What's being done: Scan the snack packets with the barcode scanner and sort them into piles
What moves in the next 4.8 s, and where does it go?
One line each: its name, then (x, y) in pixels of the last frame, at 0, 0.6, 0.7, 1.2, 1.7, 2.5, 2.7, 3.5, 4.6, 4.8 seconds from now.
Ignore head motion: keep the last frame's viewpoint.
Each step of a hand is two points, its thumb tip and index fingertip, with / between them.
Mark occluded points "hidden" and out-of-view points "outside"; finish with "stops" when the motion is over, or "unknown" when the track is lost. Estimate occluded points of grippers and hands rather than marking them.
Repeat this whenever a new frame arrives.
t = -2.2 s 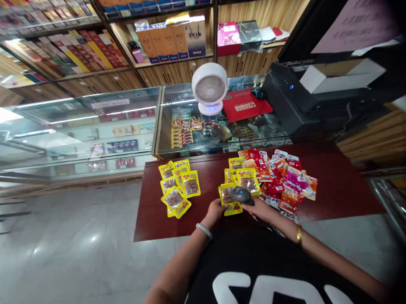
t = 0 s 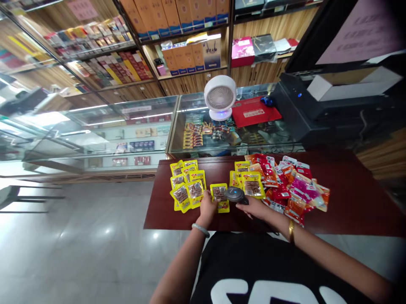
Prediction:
dark handheld barcode scanner: (236, 195) (230, 194) (233, 194) (264, 195) (263, 198) (236, 196) (245, 196) (251, 193) (240, 191) (249, 194)
yellow snack packet: (219, 193) (190, 182) (189, 180) (191, 183) (191, 183) hidden hidden hidden hidden hidden
yellow snack packet: (252, 185) (252, 185) (252, 185) (250, 181) (245, 186) (194, 183) (192, 181) (192, 181) hidden hidden
yellow snack packet: (236, 179) (236, 179) (236, 179) (236, 179) (236, 179) (236, 179) (236, 179) (223, 178) (194, 183) (192, 183)
left hand: (217, 200)/(211, 193) (191, 188)/(182, 183) (193, 186)/(182, 177) (248, 186)/(240, 180) (241, 180)/(239, 179) (189, 183)/(181, 181) (211, 182)/(206, 178) (214, 179)/(213, 180) (188, 187)/(178, 184) (227, 186)/(225, 182)
right hand: (235, 205)/(239, 203) (229, 204)/(233, 203) (233, 204)/(237, 202) (261, 203)/(265, 206) (261, 207)/(262, 205) (237, 208)/(239, 206) (244, 207)/(246, 205) (250, 204)/(251, 201) (239, 200)/(242, 199) (249, 203)/(249, 200)

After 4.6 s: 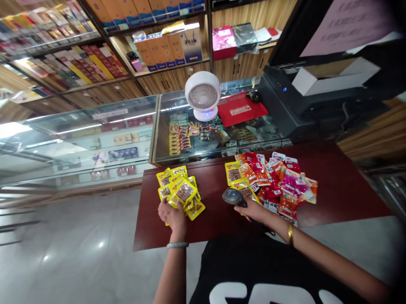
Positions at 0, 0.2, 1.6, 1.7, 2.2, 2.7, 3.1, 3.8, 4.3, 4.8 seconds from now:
dark handheld barcode scanner: (233, 198) (243, 199) (249, 208) (248, 207) (223, 203) (235, 196) (251, 198) (237, 195) (257, 194) (257, 207)
yellow snack packet: (243, 190) (243, 190) (239, 197) (237, 199) (199, 206) (205, 195) (222, 192) stops
yellow snack packet: (234, 173) (234, 173) (234, 173) (234, 173) (234, 173) (234, 173) (236, 170) (224, 178) (209, 182) (209, 182)
yellow snack packet: hidden hidden hidden hidden (246, 203) (246, 203) (246, 203) (246, 203) (246, 203) (238, 196)
left hand: (178, 200)/(167, 198) (220, 192)/(218, 188) (230, 189)/(229, 187) (229, 189)/(228, 187) (193, 195)/(193, 196) (204, 186)/(200, 181) (237, 175)/(226, 171) (221, 182)/(219, 182) (229, 193)/(224, 187) (224, 190)/(223, 189)
right hand: (234, 208)/(236, 206) (244, 210)/(244, 206) (249, 220)/(248, 213) (248, 219)/(248, 213) (226, 216)/(228, 212) (237, 206)/(238, 203) (249, 207)/(251, 206) (237, 205)/(237, 200) (255, 203)/(258, 205) (257, 217)/(258, 215)

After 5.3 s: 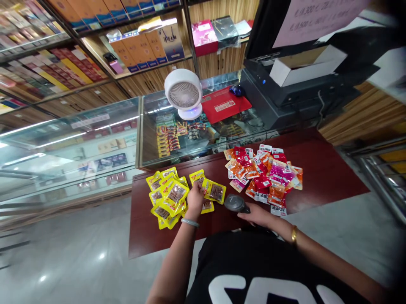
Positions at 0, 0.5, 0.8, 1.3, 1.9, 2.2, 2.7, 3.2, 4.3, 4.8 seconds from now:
dark handheld barcode scanner: (235, 203) (238, 201) (243, 199) (250, 190) (249, 187) (234, 186) (231, 191) (239, 185) (230, 183) (243, 186)
yellow snack packet: (215, 192) (191, 190) stops
orange snack packet: (236, 170) (236, 170) (236, 170) (236, 170) (232, 169) (223, 175) (214, 170) (213, 164) stops
orange snack packet: (230, 155) (230, 155) (230, 155) (230, 155) (230, 155) (230, 155) (230, 155) (229, 154) (214, 170) (204, 168)
left hand: (201, 189)/(201, 188) (191, 189)/(187, 182) (215, 199)/(213, 184) (224, 179)/(220, 171) (224, 171)/(224, 170) (218, 177)/(218, 174) (204, 168)/(205, 165) (227, 156)/(227, 150) (207, 175)/(207, 170) (232, 169)/(228, 163)
right hand: (237, 215)/(237, 211) (240, 213)/(240, 209) (243, 210)/(243, 206) (250, 199)/(251, 199) (249, 196)/(249, 194) (234, 196)/(234, 194) (230, 201)/(230, 196) (236, 193)/(240, 193) (229, 191)/(232, 192) (240, 194)/(245, 195)

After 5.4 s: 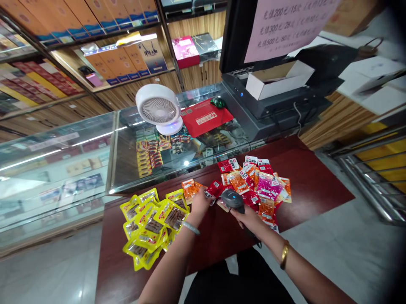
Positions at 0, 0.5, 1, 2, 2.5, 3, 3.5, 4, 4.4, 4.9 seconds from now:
dark handheld barcode scanner: (232, 200) (222, 200) (239, 196) (226, 199) (217, 211) (234, 214) (229, 211) (220, 214) (245, 224) (246, 224)
red snack packet: (214, 192) (193, 198) (190, 198) (190, 198) hidden hidden hidden hidden hidden hidden
red snack packet: (228, 165) (228, 165) (229, 164) (215, 180) (189, 192) stops
red snack packet: hidden hidden hidden hidden (221, 192) (222, 195) (210, 206) (193, 206) (205, 213) (205, 213)
left hand: (213, 198)/(207, 191) (191, 206)/(184, 199) (225, 170)/(219, 163) (210, 182)/(211, 183) (188, 196)/(182, 190) (226, 196)/(218, 189) (208, 208)/(202, 204) (190, 210)/(184, 203) (226, 211)/(221, 204) (220, 215)/(219, 215)
right hand: (230, 210)/(233, 211) (221, 210)/(224, 212) (236, 205)/(238, 207) (224, 210)/(225, 209) (216, 224)/(218, 220) (231, 225)/(235, 224) (227, 223)/(231, 222) (219, 227)/(222, 223) (243, 237)/(245, 236) (248, 236)/(250, 236)

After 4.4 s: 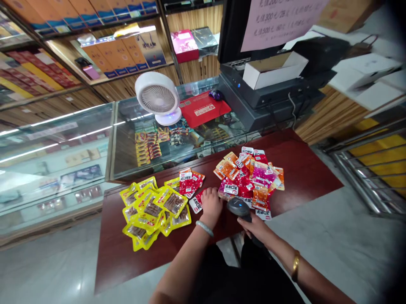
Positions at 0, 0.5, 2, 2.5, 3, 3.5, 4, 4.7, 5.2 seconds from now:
dark handheld barcode scanner: (239, 208) (241, 208) (218, 214) (224, 233) (241, 248) (256, 223) (249, 220) (234, 217) (242, 214)
pink snack packet: (227, 191) (227, 191) (198, 207) (199, 220) (199, 223) (199, 227) stops
red snack packet: hidden (232, 186) (232, 186) (231, 188) (230, 191) (230, 194) (225, 197) (207, 213) (206, 217)
left hand: (222, 197)/(218, 191) (216, 201)/(216, 201) (193, 215)/(185, 213) (196, 221)/(190, 215) (208, 232)/(204, 224) (235, 197)/(221, 192) (225, 203)/(215, 196) (203, 211)/(194, 205) (228, 180)/(216, 176)
right hand: (237, 219)/(240, 219) (242, 218)/(244, 220) (223, 226)/(217, 225) (223, 238)/(222, 236) (239, 254)/(238, 249) (254, 229)/(253, 224) (248, 229)/(248, 223) (233, 226)/(234, 222) (241, 224)/(238, 217)

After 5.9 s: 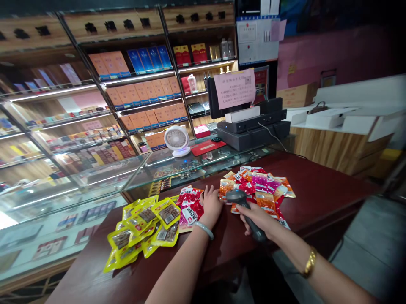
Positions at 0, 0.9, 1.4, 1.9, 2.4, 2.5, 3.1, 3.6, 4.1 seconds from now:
dark handheld barcode scanner: (237, 198) (237, 199) (242, 200) (227, 198) (235, 207) (239, 206) (250, 202) (234, 207) (246, 214)
orange snack packet: (226, 187) (195, 199) (195, 197) (195, 197) hidden hidden hidden hidden hidden
orange snack packet: hidden (225, 193) (228, 188) (213, 200) (198, 197) (195, 197) (195, 197) hidden hidden
red snack packet: hidden hidden hidden hidden (236, 194) (236, 194) (233, 195) (211, 201) (196, 199)
left hand: (223, 200)/(220, 192) (191, 198)/(187, 193) (226, 194)/(218, 190) (209, 207)/(203, 201) (201, 205)/(194, 192) (215, 201)/(210, 191) (231, 201)/(223, 192) (209, 209)/(203, 199) (224, 205)/(218, 199)
right hand: (235, 205)/(237, 208) (234, 206)/(238, 210) (239, 207)/(243, 211) (223, 205)/(230, 210) (233, 216)/(235, 218) (237, 215)/(238, 216) (246, 209)/(249, 213) (233, 217)/(237, 221) (244, 224)/(247, 228)

